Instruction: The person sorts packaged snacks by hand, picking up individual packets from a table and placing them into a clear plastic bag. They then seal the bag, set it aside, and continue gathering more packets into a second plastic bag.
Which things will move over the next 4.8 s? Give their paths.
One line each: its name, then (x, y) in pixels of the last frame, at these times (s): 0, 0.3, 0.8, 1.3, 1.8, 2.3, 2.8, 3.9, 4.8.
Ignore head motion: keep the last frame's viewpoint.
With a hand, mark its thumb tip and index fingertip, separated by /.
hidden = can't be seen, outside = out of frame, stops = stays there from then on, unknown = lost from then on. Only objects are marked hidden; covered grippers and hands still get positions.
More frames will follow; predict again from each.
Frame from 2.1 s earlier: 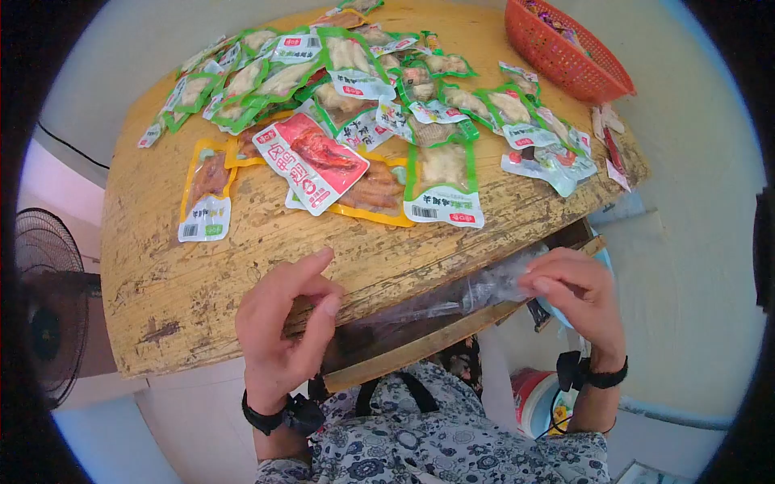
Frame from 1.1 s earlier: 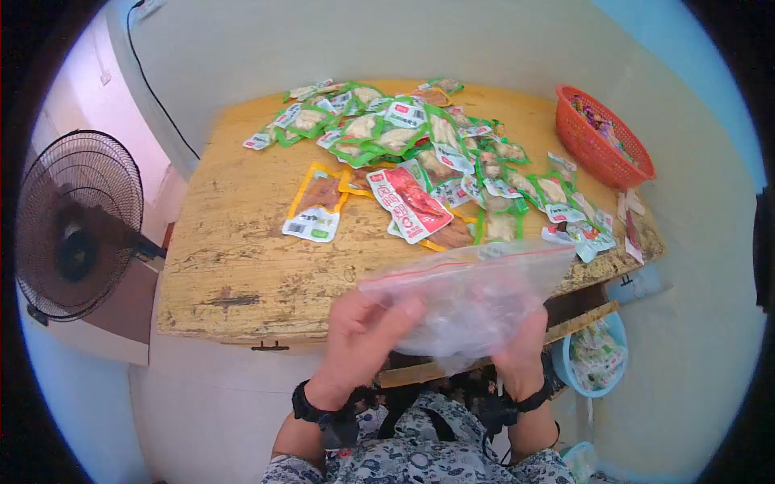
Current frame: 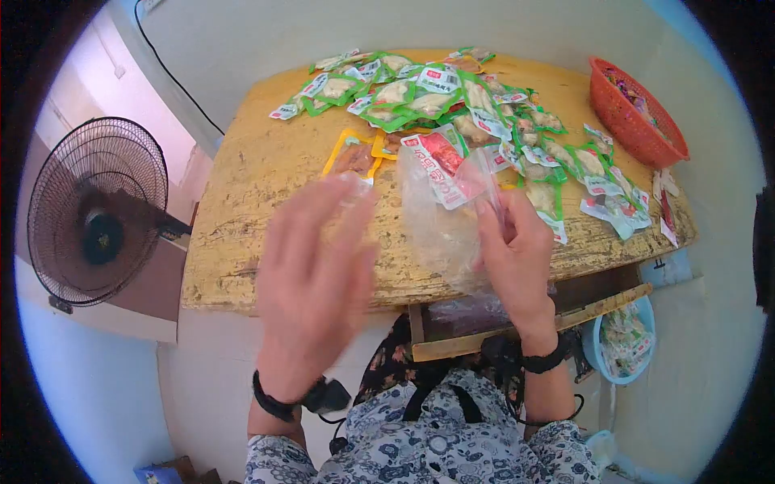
clear zip-top plastic bag: (448, 220) (459, 216) (443, 238) (442, 241) (438, 241) (431, 244) (434, 232) (452, 175) (399, 232)
green snack packet with white label: (540, 166) (540, 166) (540, 166) (540, 166) (540, 166) (551, 166) (564, 167) (519, 226) (390, 255)
left hand: (363, 247)/(369, 193) (477, 293)/(493, 257) (438, 280)/(451, 267) (457, 271)/(447, 257) (456, 254)/(441, 260) (459, 265)/(448, 260) (462, 249)/(448, 252) (497, 229)/(497, 219) (484, 284)/(486, 262)
right hand: (480, 208)/(489, 216) (492, 228)/(499, 225) (485, 229)/(493, 215) (486, 258)/(496, 219) (492, 241)/(497, 203) (524, 174)/(532, 166) (601, 146)/(588, 142) (540, 252)/(547, 240) (461, 300)/(469, 290)

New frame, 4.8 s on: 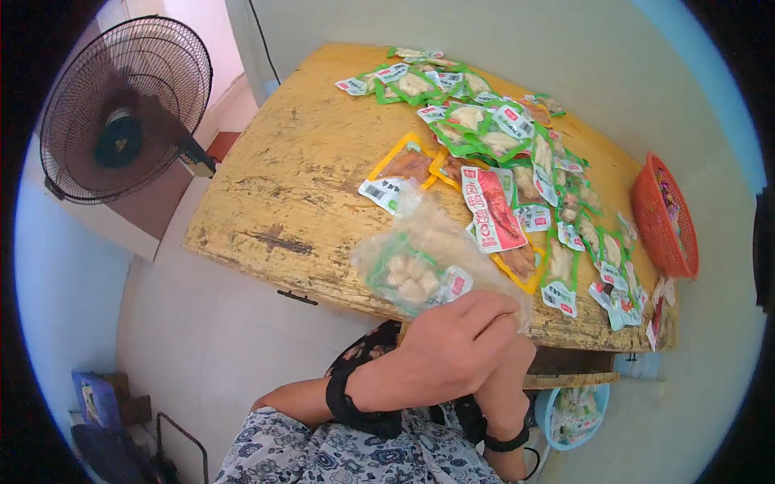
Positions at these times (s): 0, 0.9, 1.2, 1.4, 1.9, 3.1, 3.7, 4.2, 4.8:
clear zip-top plastic bag: (436, 260) (409, 251) (430, 256) (433, 257) (428, 260) (416, 253) (440, 264) (461, 260) (466, 256)
green snack packet with white label: (417, 276) (384, 256) (390, 256) (389, 252) (382, 253) (380, 254) (401, 268) (416, 262) (431, 266)
green snack packet with white label: (589, 234) (589, 234) (589, 234) (589, 234) (591, 234) (506, 325) (491, 287) (479, 259) (485, 247)
left hand: (501, 340)/(510, 323) (483, 303)/(487, 288) (476, 283)/(477, 279) (475, 284)/(476, 278) (471, 285)/(472, 281) (470, 289)/(470, 279) (505, 326)/(521, 306) (539, 339)/(552, 319) (415, 263)/(398, 183)
right hand: (464, 338)/(474, 331) (450, 342)/(444, 327) (515, 342)/(502, 326) (581, 292)/(579, 273) (592, 249)/(600, 224) (536, 328)/(539, 321) (520, 328)/(524, 318) (528, 292)/(517, 269) (511, 276)/(514, 243)

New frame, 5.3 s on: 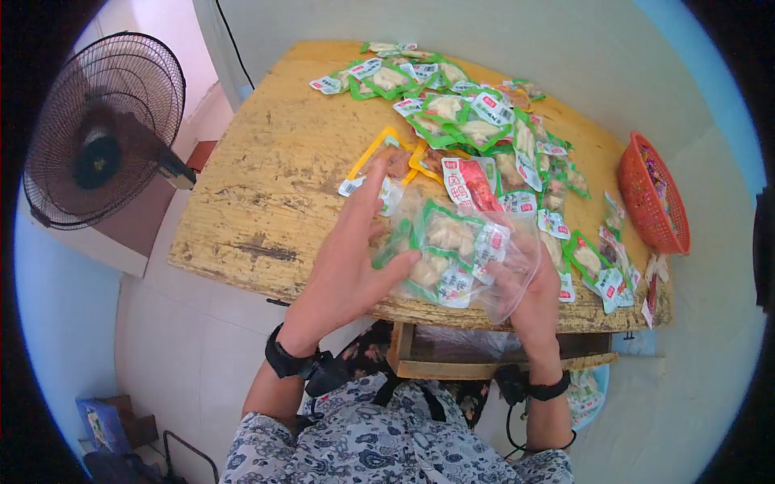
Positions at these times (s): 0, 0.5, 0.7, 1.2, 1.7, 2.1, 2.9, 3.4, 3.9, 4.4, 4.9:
clear zip-top plastic bag: (458, 252) (450, 251) (452, 251) (453, 255) (467, 258) (468, 258) (467, 259) (467, 259) (467, 259) (471, 260) (470, 270)
green snack packet with white label: (430, 273) (431, 278) (435, 277) (440, 280) (451, 284) (450, 283) (436, 278) (436, 278) (436, 278) (432, 278) (426, 286)
green snack packet with white label: (460, 235) (436, 226) (441, 232) (441, 227) (458, 228) (452, 224) (447, 224) (447, 224) (447, 224) (453, 229) (462, 240)
green snack packet with white label: (553, 200) (553, 200) (553, 200) (553, 200) (553, 200) (553, 200) (606, 226) (518, 329) (546, 339) (544, 303) (497, 279)
left hand: (414, 261)/(377, 164) (420, 266)/(410, 169) (418, 273)/(425, 220) (441, 293)/(436, 252) (455, 307)/(453, 239) (456, 308)/(448, 241) (445, 296)/(434, 228) (507, 344)/(500, 316) (525, 352)/(526, 309) (515, 308)/(512, 301) (519, 330)/(524, 323)
right hand: (494, 267)/(506, 232) (484, 253)/(489, 224) (517, 274)/(516, 253) (474, 311)/(485, 296) (485, 327)/(495, 305) (579, 257)/(583, 234) (639, 232)/(628, 228) (547, 337)/(549, 318) (565, 347)/(565, 339) (565, 316)/(560, 306) (534, 299)/(522, 294)

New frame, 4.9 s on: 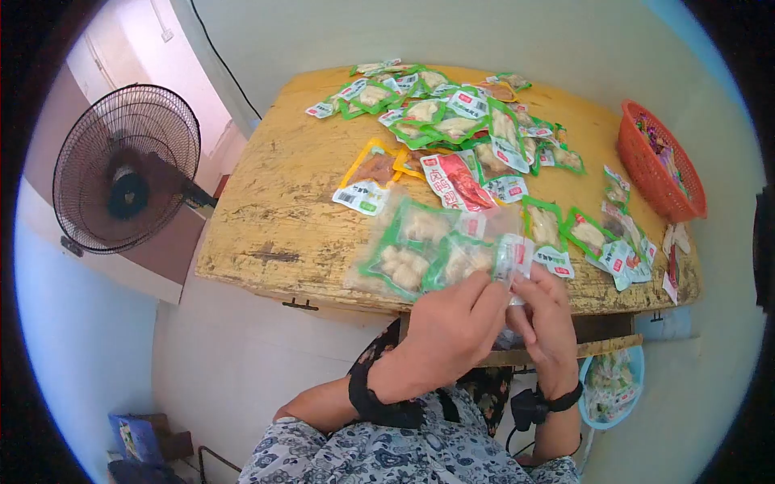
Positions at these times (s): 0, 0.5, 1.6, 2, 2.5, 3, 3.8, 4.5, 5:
clear zip-top plastic bag: (436, 248) (435, 260) (437, 251) (446, 248) (442, 246) (436, 241) (458, 254) stops
green snack packet with white label: (436, 225) (435, 231) (445, 227) (447, 225) (447, 226) (445, 223) (452, 229) stops
green snack packet with white label: (480, 260) (455, 280) (414, 264) (436, 262) (432, 263) (426, 258) (449, 280) stops
green snack packet with white label: (540, 155) (540, 155) (540, 155) (540, 155) (540, 155) (546, 143) (585, 200) (525, 303) (531, 355)
left hand: (499, 305)/(500, 296) (402, 311)/(363, 221) (413, 286)/(375, 204) (426, 296)/(436, 254) (427, 297)/(435, 259) (425, 296)/(434, 257) (427, 300)/(427, 237) (487, 345)/(460, 246) (481, 376)/(486, 302)
right hand: (515, 274)/(503, 271) (486, 286)/(480, 281) (459, 267)/(464, 265) (524, 267)/(518, 271) (561, 154)/(566, 154) (556, 130)/(559, 130) (619, 202)/(611, 206) (585, 300)/(569, 295) (566, 353)/(560, 337)

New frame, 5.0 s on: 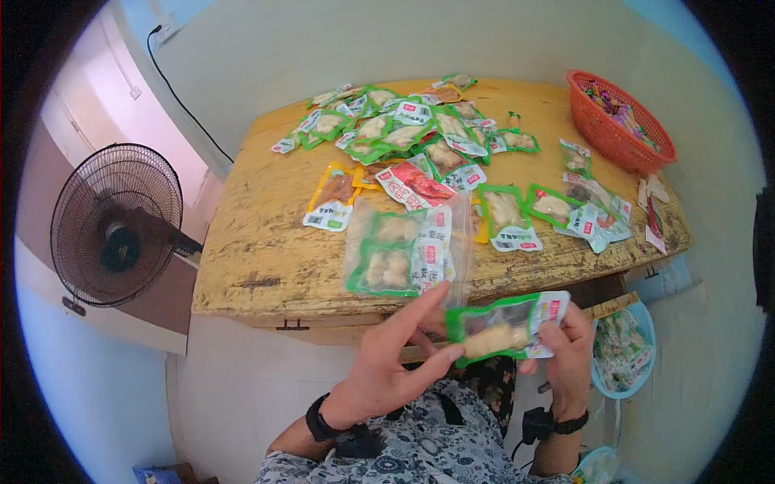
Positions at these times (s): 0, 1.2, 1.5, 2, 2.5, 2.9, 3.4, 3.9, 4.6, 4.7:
clear zip-top plastic bag: (407, 248) (394, 240) (394, 237) (404, 240) (404, 248) (405, 245) (405, 243) (408, 250) (399, 246) (400, 245)
green snack packet with white label: (400, 269) (352, 257) (347, 260) (384, 265) (382, 262) (386, 260) (381, 256) (376, 263) hidden hidden
green snack packet with white label: (506, 329) (432, 237) (414, 228) (415, 225) (416, 233) (413, 226) (416, 238) (415, 252) (410, 237) (410, 236)
left hand: (454, 355)/(441, 282) (450, 276)/(447, 266) (447, 275)/(438, 254) (368, 292)/(364, 257) (348, 296)/(361, 259) (361, 289)/(363, 223) (384, 295)/(369, 223) (388, 288)/(367, 221) (379, 288)/(391, 275) (379, 291)/(390, 273)
right hand: (544, 321)/(535, 307) (471, 247)/(461, 246) (459, 232)/(451, 228) (453, 228)/(446, 220) (444, 240)/(441, 244) (451, 228)/(450, 224) (442, 265)/(433, 243) (435, 294)/(424, 280) (458, 248)/(444, 264) (450, 248)/(441, 260)

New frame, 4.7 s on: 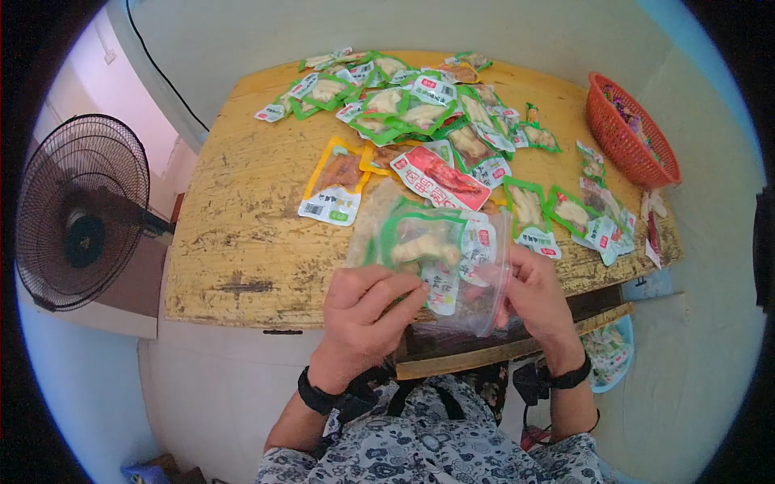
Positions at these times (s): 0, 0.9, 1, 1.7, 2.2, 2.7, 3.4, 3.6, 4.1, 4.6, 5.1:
clear zip-top plastic bag: (434, 257) (434, 255) (432, 254) (429, 255) (419, 251) (421, 248) (431, 254) (431, 246) (454, 209) (420, 184) (442, 193)
green snack packet with white label: (438, 242) (458, 234) (454, 239) (445, 236) (424, 225) (420, 226) (436, 233) (429, 225) (412, 231) (379, 212) (426, 230)
left hand: (404, 307)/(422, 291) (403, 305)/(415, 288) (407, 304)/(419, 288) (402, 297)/(413, 283) (408, 303)/(421, 291) (418, 305)/(429, 288) (467, 210)/(487, 162) (464, 205)/(482, 173) (343, 169)/(360, 141) (384, 213)/(368, 140) (428, 254)/(419, 199)
right hand: (488, 262)/(474, 273) (509, 247)/(506, 264) (498, 254)/(496, 270) (481, 260)/(500, 222) (459, 256)/(472, 210) (491, 232)/(497, 205) (483, 298)/(504, 282) (488, 287)/(502, 280) (573, 156)/(580, 140) (521, 114)/(525, 94) (543, 131)/(539, 109)

